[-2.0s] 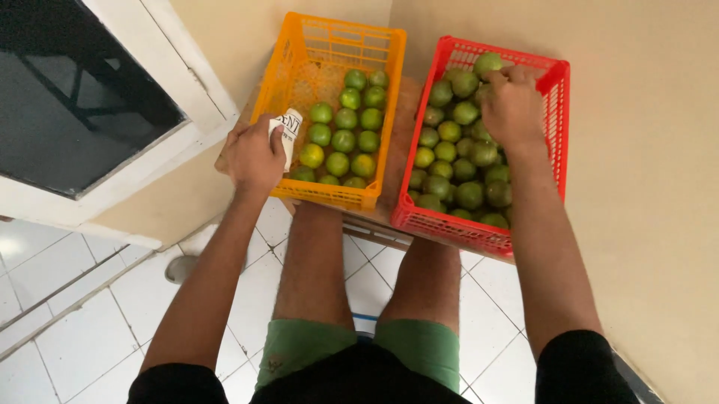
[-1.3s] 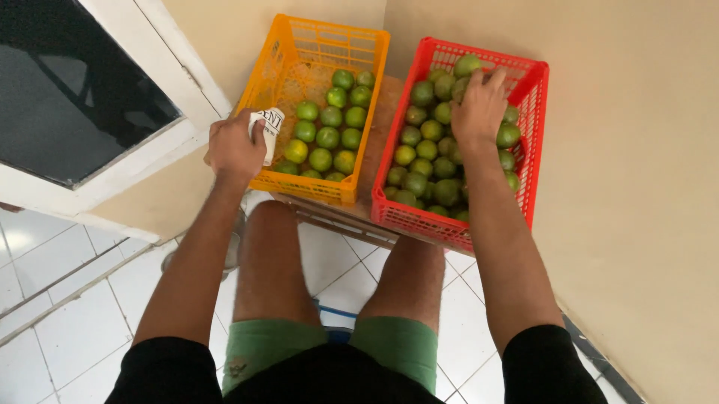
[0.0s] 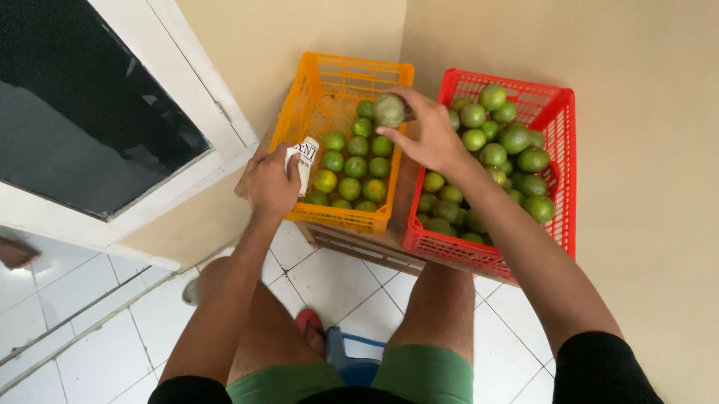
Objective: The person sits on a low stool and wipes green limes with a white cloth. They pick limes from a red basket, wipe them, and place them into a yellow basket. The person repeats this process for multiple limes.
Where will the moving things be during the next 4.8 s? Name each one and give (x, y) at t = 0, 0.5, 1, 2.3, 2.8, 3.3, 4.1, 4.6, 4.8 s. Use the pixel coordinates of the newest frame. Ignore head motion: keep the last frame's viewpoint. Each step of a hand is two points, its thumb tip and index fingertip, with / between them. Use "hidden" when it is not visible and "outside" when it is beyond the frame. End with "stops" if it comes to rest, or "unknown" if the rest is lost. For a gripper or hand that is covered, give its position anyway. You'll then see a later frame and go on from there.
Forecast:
white printed cloth: (302, 160) (347, 139) (353, 143) (365, 117) (364, 116) (362, 115) (357, 119) stops
dull grey-green lime: (389, 110) (358, 143) (362, 132) (382, 123) (381, 122) (380, 121) (377, 123) (374, 130) (376, 121)
left hand: (297, 156)/(291, 151) (344, 135)/(343, 125) (346, 134)/(328, 104) (355, 151)/(369, 118) (351, 150)/(365, 117) (351, 149)/(361, 115) stops
right hand: (378, 131)/(384, 90) (355, 162)/(350, 127) (361, 150)/(357, 115) (371, 143)/(377, 104) (368, 142)/(377, 106) (370, 139)/(376, 106) (369, 143)/(376, 109) (372, 147)/(374, 107) (368, 140)/(370, 105)

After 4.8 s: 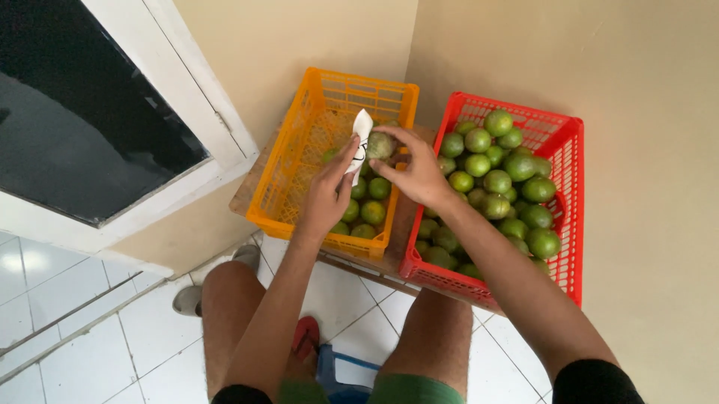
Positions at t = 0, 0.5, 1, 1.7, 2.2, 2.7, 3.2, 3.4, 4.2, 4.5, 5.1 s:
white printed cloth: (359, 144) (367, 145) (362, 139) (359, 167) (359, 175) (370, 174) (376, 153) (372, 154) (366, 152) (368, 147) (358, 154)
dull grey-green lime: (380, 146) (385, 163) (371, 165) (378, 137) (364, 151) (355, 163) (352, 166) (352, 167) (359, 170) (362, 171) (346, 169)
left hand: (351, 170)/(360, 137) (346, 182)/(373, 158) (335, 175)/(361, 146) (351, 171)/(346, 139) (347, 168)/(332, 136) (366, 177)/(347, 145) (355, 170)/(346, 152) (348, 167)/(347, 158) (369, 184)/(355, 157) (371, 187)/(355, 159) (354, 170)/(336, 160)
right hand: (370, 165)/(374, 128) (372, 175)/(372, 137) (365, 184)/(364, 141) (374, 152)/(383, 106) (359, 169)/(361, 127) (368, 146)/(376, 135) (377, 144)/(367, 124) (355, 180)/(370, 119) (359, 169)/(357, 144) (364, 163)/(360, 150) (357, 170)/(350, 143)

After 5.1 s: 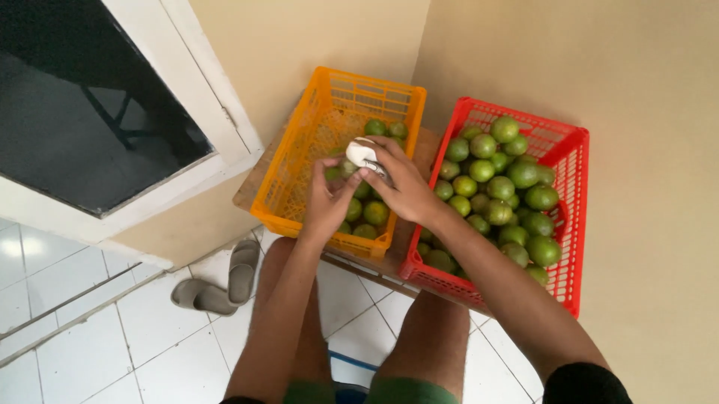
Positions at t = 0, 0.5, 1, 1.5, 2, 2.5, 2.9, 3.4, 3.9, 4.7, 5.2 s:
white printed cloth: (364, 156) (365, 155) (372, 169) (382, 166) (377, 173) (383, 177) (366, 185) (376, 177) (379, 177) (394, 178) (390, 180)
dull grey-green lime: (351, 169) (354, 168) (360, 172) (367, 176) (363, 177) (362, 177) (353, 178) (363, 181) (357, 178) (371, 182) (370, 186)
left hand: (359, 171)/(340, 161) (366, 175)/(351, 152) (366, 189)/(357, 159) (377, 195)/(368, 162) (372, 192)/(363, 152) (374, 194)/(354, 169) (366, 186)/(359, 159) (371, 191)/(369, 169) (350, 177)/(361, 174) (372, 203)/(357, 174) (378, 207)/(371, 168)
right hand: (362, 172)/(356, 145) (363, 170)/(349, 141) (370, 185)/(361, 152) (380, 182)/(379, 165) (372, 189)/(368, 171) (384, 188)/(375, 178) (372, 199)/(355, 177) (385, 194)/(365, 170) (383, 195)/(370, 171) (388, 187)/(395, 169) (393, 190)/(387, 172)

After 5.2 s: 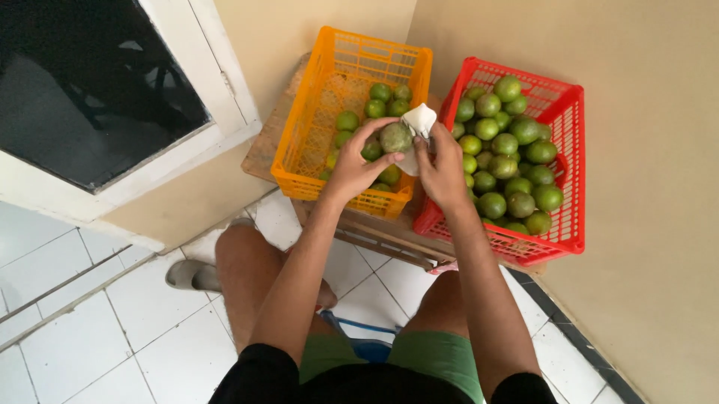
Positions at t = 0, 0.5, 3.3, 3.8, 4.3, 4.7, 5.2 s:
white printed cloth: (417, 130) (414, 134) (413, 125) (572, 152) (567, 172) (563, 180) (565, 174)
dull grey-green lime: (395, 138) (392, 138) (359, 100) stops
right hand: (420, 140)/(415, 122) (417, 143)/(413, 125) (422, 132)/(421, 119) (584, 159)/(608, 146) (563, 190)/(559, 173) (548, 186)/(575, 173) (552, 179)/(636, 154)

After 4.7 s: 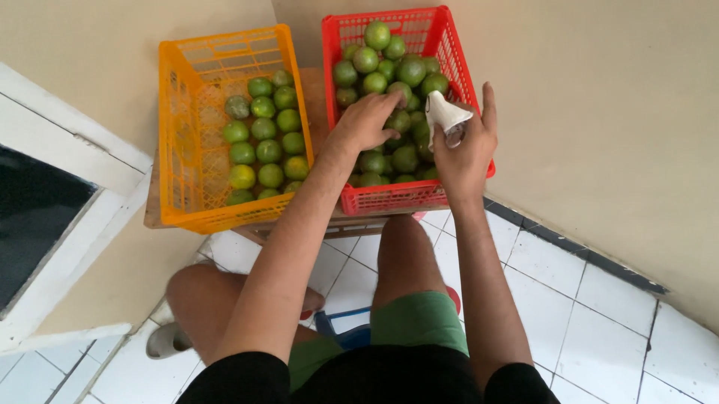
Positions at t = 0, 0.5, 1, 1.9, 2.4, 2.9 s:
white printed cloth: (447, 117) (439, 113) (387, 128) stops
green lime: (399, 120) (389, 139) (371, 143) (361, 138) (358, 129) (359, 130)
left hand: (400, 136)/(400, 108) (398, 156)/(385, 123) (387, 156)/(368, 128) (374, 148)/(358, 119) (364, 137)/(354, 110) (369, 143)/(358, 107)
right hand: (438, 128)/(454, 106) (433, 122)/(487, 69) (391, 140)/(367, 124) (387, 130)/(371, 120) (391, 120)/(381, 99) (385, 130)/(374, 106)

